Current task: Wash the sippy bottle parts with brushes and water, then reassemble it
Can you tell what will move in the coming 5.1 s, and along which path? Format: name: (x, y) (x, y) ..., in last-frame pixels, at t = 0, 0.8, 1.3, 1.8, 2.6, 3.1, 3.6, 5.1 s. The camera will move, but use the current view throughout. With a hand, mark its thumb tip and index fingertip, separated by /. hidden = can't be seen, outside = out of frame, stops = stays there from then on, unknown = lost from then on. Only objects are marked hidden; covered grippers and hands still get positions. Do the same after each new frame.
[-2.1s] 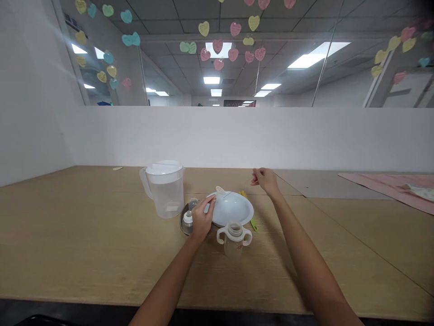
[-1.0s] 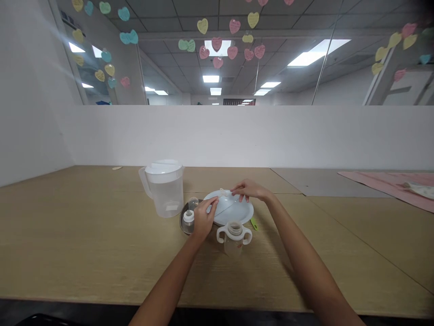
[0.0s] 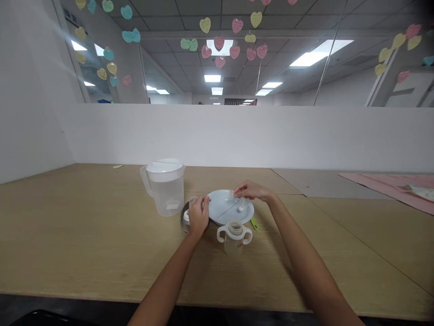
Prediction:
silicone nipple with weighted straw: (233, 195) (226, 205) (225, 190) (222, 199) (231, 220) (236, 224) stops
white screw collar ring: (187, 216) hidden hidden (194, 203) (200, 203) (208, 204) (208, 195) (214, 198)
left hand: (207, 199)/(210, 202) (191, 201)/(196, 200) (194, 208)/(195, 199) (190, 203)/(187, 193) (196, 200)/(192, 189) (204, 200)/(202, 189) (207, 195)/(210, 193) (217, 205)/(216, 193)
right hand: (235, 197)/(233, 197) (226, 207)/(225, 209) (228, 193)/(227, 197) (224, 203)/(224, 206) (238, 217)/(229, 215) (207, 204)/(208, 201) (212, 189)/(214, 193) (214, 188)/(225, 197)

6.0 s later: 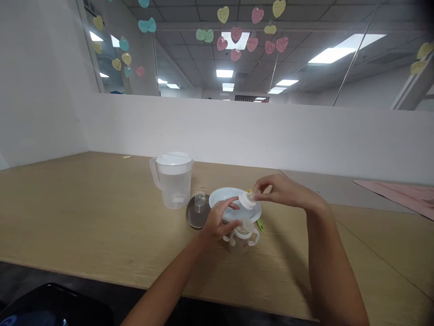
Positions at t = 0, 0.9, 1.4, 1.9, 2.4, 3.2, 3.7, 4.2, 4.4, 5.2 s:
white screw collar ring: (247, 201) (244, 223) stops
clear dome bottle cap: (200, 202) (200, 202) (200, 202) (200, 202) (200, 202) (203, 199) (204, 201) (220, 188) (227, 191) (248, 212)
left hand: (239, 223)/(240, 198) (251, 239)/(246, 215) (249, 236)/(246, 208) (251, 237)/(242, 214) (253, 236)/(242, 214) (205, 196)/(204, 188) (204, 203)/(204, 198) (219, 198)/(215, 188) (225, 203)/(222, 192) (244, 226)/(240, 212)
right hand: (255, 199)/(258, 200) (254, 216)/(243, 221) (237, 215)/(250, 218) (241, 216)/(239, 211) (242, 214)/(238, 211) (231, 208)/(238, 208) (244, 191)/(234, 193) (230, 197)/(219, 180) (228, 200)/(218, 183) (255, 222)/(242, 208)

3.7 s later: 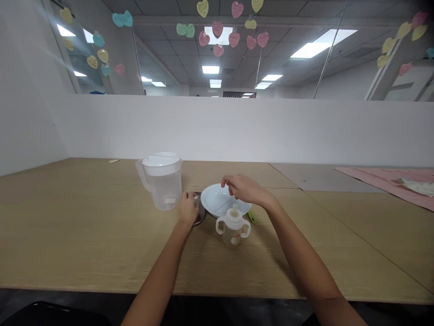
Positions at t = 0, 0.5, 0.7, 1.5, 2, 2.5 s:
clear dome bottle cap: (195, 200) (208, 186) (215, 188) (236, 206) stops
left hand: (196, 202)/(196, 197) (209, 196)/(204, 187) (215, 200)/(211, 189) (234, 221)/(230, 207) (235, 219)/(236, 209) (231, 216)/(230, 206)
right hand: (232, 186)/(223, 189) (219, 194)/(207, 178) (217, 197)/(206, 181) (244, 216)/(231, 203) (244, 219)/(233, 205) (243, 218)/(230, 200)

